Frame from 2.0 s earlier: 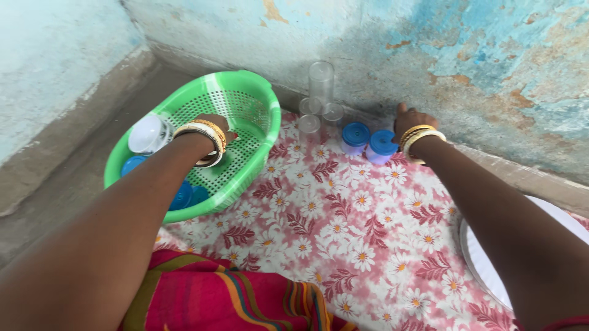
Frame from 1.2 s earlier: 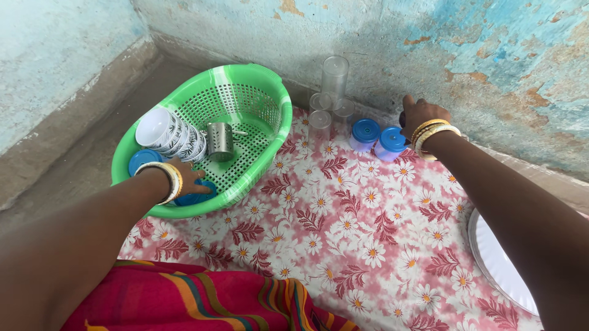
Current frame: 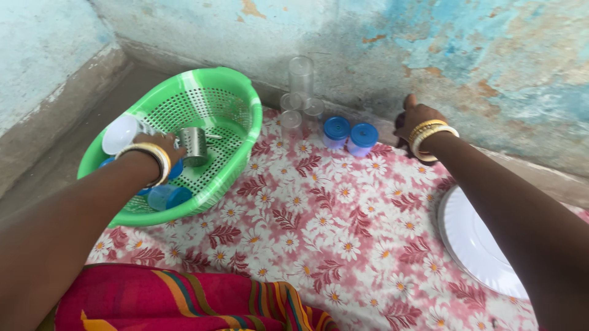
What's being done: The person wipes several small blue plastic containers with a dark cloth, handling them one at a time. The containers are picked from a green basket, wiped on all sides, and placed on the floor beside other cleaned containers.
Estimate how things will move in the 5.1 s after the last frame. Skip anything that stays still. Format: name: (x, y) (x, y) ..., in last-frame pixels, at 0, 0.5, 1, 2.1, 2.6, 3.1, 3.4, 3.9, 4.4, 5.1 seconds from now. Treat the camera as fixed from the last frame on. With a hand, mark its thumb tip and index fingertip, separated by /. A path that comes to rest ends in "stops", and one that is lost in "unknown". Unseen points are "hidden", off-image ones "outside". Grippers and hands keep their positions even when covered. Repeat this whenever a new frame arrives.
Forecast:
small blue-lidded plastic container: (171, 169) (297, 76) (290, 87) (299, 78) (294, 79) (304, 81) (298, 79) (306, 77) (317, 76) (315, 75)
dark maroon cloth: (402, 129) (355, 69) (307, 64) (309, 117) (326, 61) (332, 67) (319, 63) (331, 58) (328, 119) (326, 117)
left hand: (160, 182)/(180, 152) (303, 65)/(271, 44) (276, 49)/(289, 59) (266, 47)/(298, 68) (266, 45)/(293, 77) (280, 62)/(281, 73) (285, 54)/(286, 66) (290, 56)/(292, 68) (290, 48)/(308, 73) (289, 51)/(312, 69)
right hand: (397, 133)/(411, 108) (354, 48)/(368, 41) (312, 88)/(313, 58) (322, 65)/(307, 62) (312, 85)/(331, 45) (326, 77)/(347, 49) (316, 76)/(330, 40) (321, 75)/(342, 42) (341, 63)/(328, 55) (341, 64)/(329, 48)

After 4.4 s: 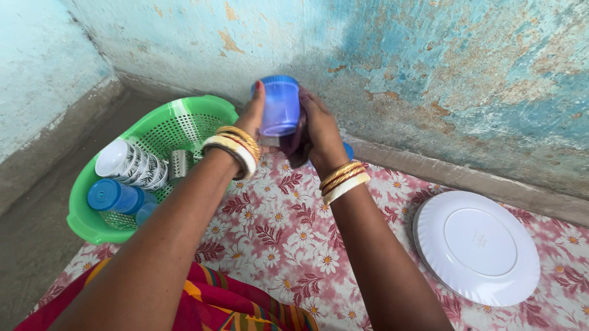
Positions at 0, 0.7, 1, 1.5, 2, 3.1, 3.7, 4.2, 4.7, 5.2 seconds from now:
small blue-lidded plastic container: (279, 106) (276, 104) (260, 103) (281, 106) (276, 101) (286, 95) (262, 99) (259, 98) (258, 99) (262, 101)
dark maroon cloth: (296, 143) (293, 141) (287, 84) (297, 141) (294, 138) (296, 138) (298, 121) (291, 105) stops
left hand: (257, 81)/(279, 102) (256, 84)/(281, 98) (270, 86)/(278, 92) (270, 86)/(272, 104) (262, 81)/(284, 95) (262, 71)/(281, 95) (265, 92)/(238, 81) (242, 76)/(242, 77) (241, 79)/(241, 77) (246, 81)/(246, 80)
right hand: (304, 94)/(294, 86) (304, 94)/(293, 81) (277, 113)/(281, 81) (306, 98)/(303, 85) (303, 92)/(291, 78) (313, 107)/(317, 84) (297, 116)/(291, 98) (293, 105)/(289, 84) (293, 106)/(287, 84) (298, 106)/(292, 83)

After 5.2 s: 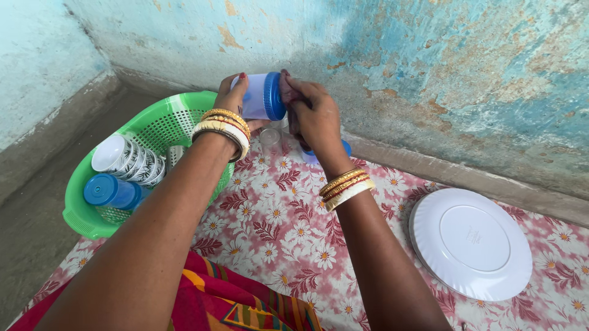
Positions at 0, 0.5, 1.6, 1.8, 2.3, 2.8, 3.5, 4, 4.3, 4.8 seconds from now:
dark maroon cloth: (290, 99) (287, 119) (294, 102) (291, 112) (298, 108) (294, 107) (294, 135) (296, 128) (296, 108) (297, 94)
left hand: (243, 76)/(244, 75) (234, 72)/(233, 70) (247, 77)/(248, 76) (239, 74)/(238, 72) (247, 80)/(246, 79) (246, 82)/(247, 82) (238, 73)/(237, 72) (239, 75)/(240, 73) (248, 81)/(250, 80) (232, 78)/(225, 71)
right hand: (296, 101)/(290, 78) (286, 107)/(274, 86) (301, 101)/(291, 79) (294, 107)/(290, 85) (302, 102)/(297, 81) (296, 100)/(287, 83) (292, 114)/(281, 105) (297, 115)/(286, 109) (297, 98)/(288, 86) (301, 85)/(297, 65)

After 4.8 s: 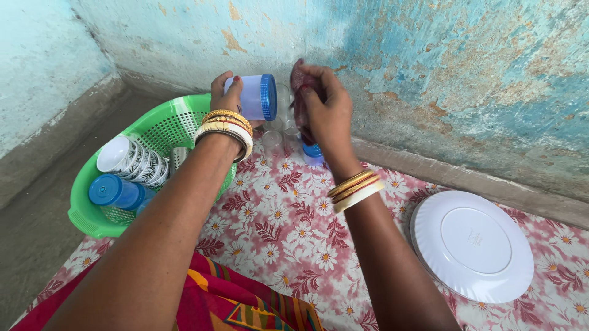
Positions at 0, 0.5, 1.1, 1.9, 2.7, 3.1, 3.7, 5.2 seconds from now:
small blue-lidded plastic container: (253, 97) (269, 101) (288, 98) (291, 112) (278, 118) (288, 122) (274, 112) (279, 103)
dark maroon cloth: (302, 97) (292, 100) (312, 79) (321, 128) (303, 134) (312, 135) (290, 101) (300, 109)
left hand: (237, 80)/(230, 73) (263, 88)/(262, 77) (276, 82)/(277, 84) (299, 120)/(288, 78) (286, 105)/(274, 88) (293, 103)/(273, 89) (281, 100)/(267, 92) (264, 84)/(263, 91)
right hand: (306, 88)/(302, 68) (298, 91)/(290, 73) (317, 82)/(314, 63) (318, 93)/(303, 89) (297, 97)/(286, 95) (313, 98)/(300, 99) (294, 99)/(290, 83) (306, 97)/(305, 84)

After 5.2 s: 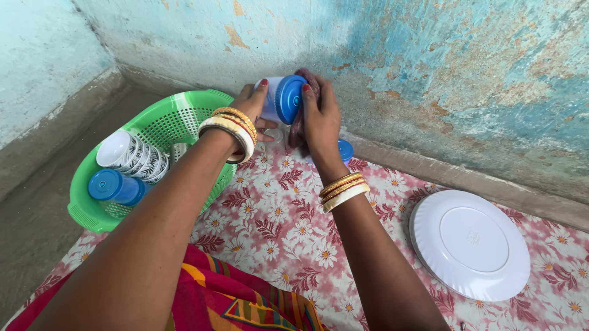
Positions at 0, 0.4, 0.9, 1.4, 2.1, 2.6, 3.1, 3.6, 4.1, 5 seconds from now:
small blue-lidded plastic container: (280, 99) (274, 102) (282, 99) (245, 88) (237, 85) (241, 82) (246, 84) (250, 85) (257, 92) (254, 85)
dark maroon cloth: (301, 106) (294, 96) (297, 143) (269, 113) (269, 113) (276, 120) (280, 120) (283, 116) (286, 112) (288, 114)
left hand: (266, 80)/(264, 87) (272, 77)/(263, 78) (286, 87)/(264, 78) (223, 63)/(230, 70) (214, 64)/(213, 68) (215, 61)/(219, 64) (222, 63)/(228, 67) (228, 64)/(235, 68) (238, 68)/(247, 76) (232, 62)/(237, 67)
right hand: (308, 94)/(307, 81) (293, 98)/(299, 76) (314, 94)/(304, 96) (271, 111)/(262, 89) (266, 106)/(257, 88) (272, 107)/(262, 89) (275, 109)/(264, 88) (281, 103)/(270, 82) (284, 100)/(276, 80) (284, 102)/(281, 90)

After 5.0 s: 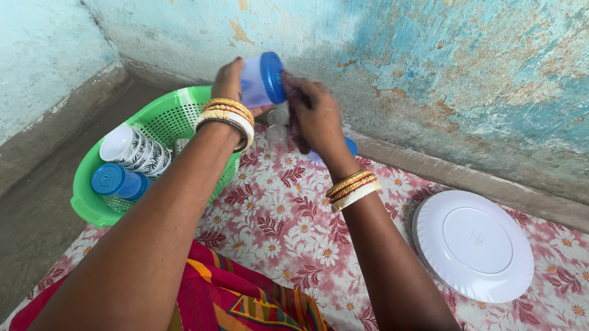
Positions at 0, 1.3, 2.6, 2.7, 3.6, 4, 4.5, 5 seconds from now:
dark maroon cloth: (294, 110) (291, 114) (295, 112) (294, 112) (301, 121) (292, 121) stops
left hand: (238, 57)/(242, 62) (235, 57)/(239, 60) (242, 63)/(250, 72) (242, 61)/(250, 70) (250, 61)/(250, 62) (234, 57)/(235, 60) (241, 65)/(240, 70) (229, 61)/(237, 67)
right hand: (290, 98)/(287, 86) (284, 94)/(274, 74) (292, 92)/(282, 65) (291, 92)/(284, 70) (295, 98)/(291, 75) (287, 97)/(276, 72) (289, 101)/(277, 77) (284, 102)/(270, 77)

